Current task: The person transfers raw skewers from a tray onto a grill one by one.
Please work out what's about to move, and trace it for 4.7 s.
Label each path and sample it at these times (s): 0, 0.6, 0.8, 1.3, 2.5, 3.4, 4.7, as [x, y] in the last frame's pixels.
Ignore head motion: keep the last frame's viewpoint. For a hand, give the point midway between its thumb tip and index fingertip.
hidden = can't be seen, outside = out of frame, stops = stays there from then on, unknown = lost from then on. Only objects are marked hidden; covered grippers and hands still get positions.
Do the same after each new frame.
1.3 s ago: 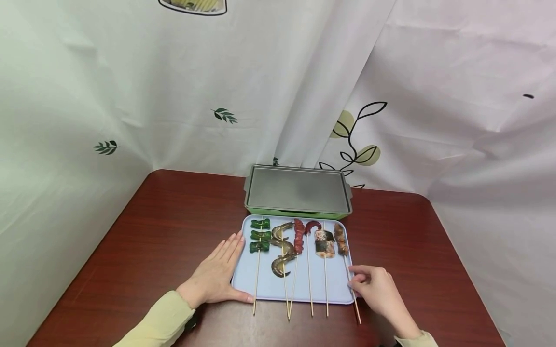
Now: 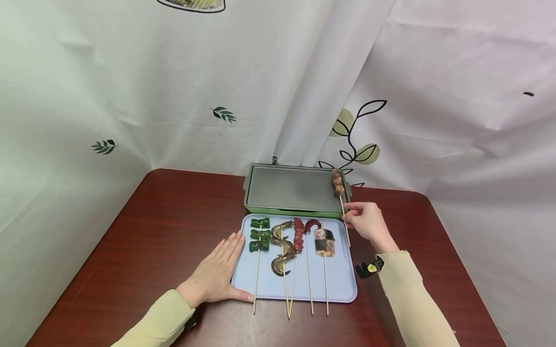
right hand: [344, 212] [343, 206] [347, 204] [347, 222] [326, 273] [323, 282] [328, 287]

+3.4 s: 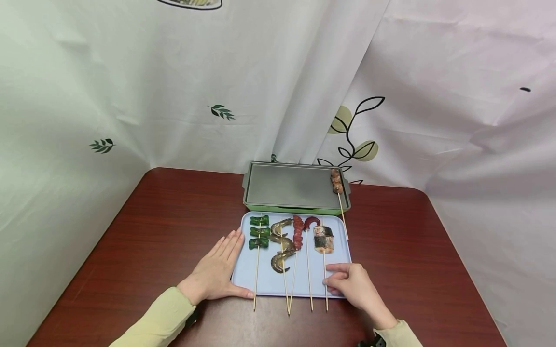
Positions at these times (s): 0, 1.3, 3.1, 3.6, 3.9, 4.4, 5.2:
fish chunk skewer: [324, 250] [326, 255] [328, 178] [324, 187] stops
right hand: [323, 279] [328, 283] [329, 204] [325, 208] [325, 209] [328, 207] [331, 204]

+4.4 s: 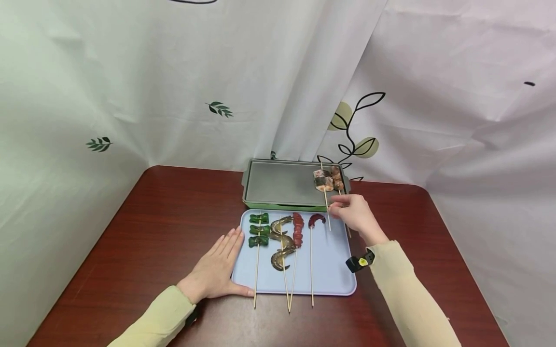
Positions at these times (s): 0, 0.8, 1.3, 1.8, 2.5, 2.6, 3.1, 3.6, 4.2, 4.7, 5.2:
right hand: [329, 205] [331, 202] [331, 217] [326, 236] [313, 260] [312, 263] [307, 271] [309, 273] [311, 275] [309, 277] [309, 267]

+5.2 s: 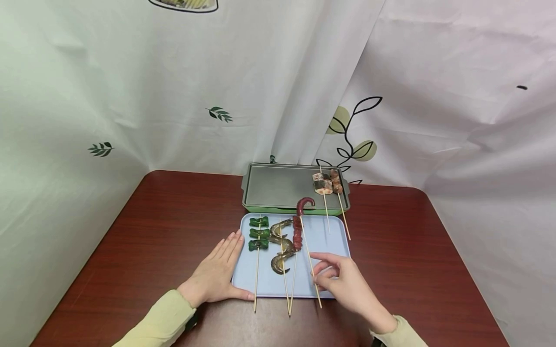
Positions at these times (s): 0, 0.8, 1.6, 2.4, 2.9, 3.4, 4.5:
octopus tentacle skewer: [307, 246] [311, 197] [306, 189] [307, 195] stops
right hand: [309, 269] [311, 221] [305, 204] [304, 208] [308, 201] [308, 202] [309, 238]

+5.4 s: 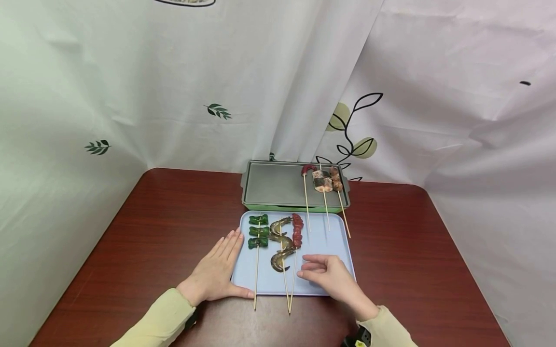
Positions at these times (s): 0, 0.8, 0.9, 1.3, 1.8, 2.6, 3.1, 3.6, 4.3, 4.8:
red meat skewer: [297, 246] [297, 246] [296, 246] [298, 245] [299, 243] [299, 241] [294, 236] [297, 212] [304, 175] [299, 175]
right hand: [297, 268] [292, 277] [292, 277] [294, 276] [297, 273] [298, 276] [295, 272] [298, 249] [302, 208] [297, 201]

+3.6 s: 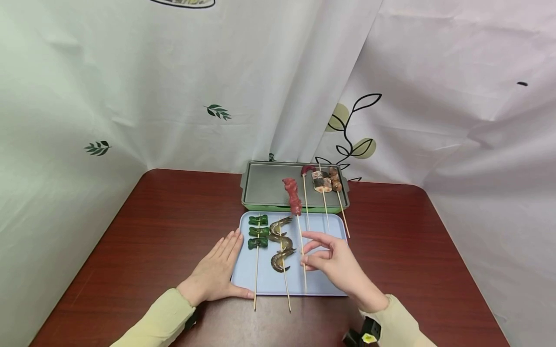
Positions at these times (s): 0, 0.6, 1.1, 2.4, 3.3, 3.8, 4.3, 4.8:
red meat skewer: [297, 212] [304, 175] [299, 175] [298, 185] stops
right hand: [298, 249] [301, 209] [297, 201] [300, 201] [304, 221] [300, 247] [292, 268] [283, 283]

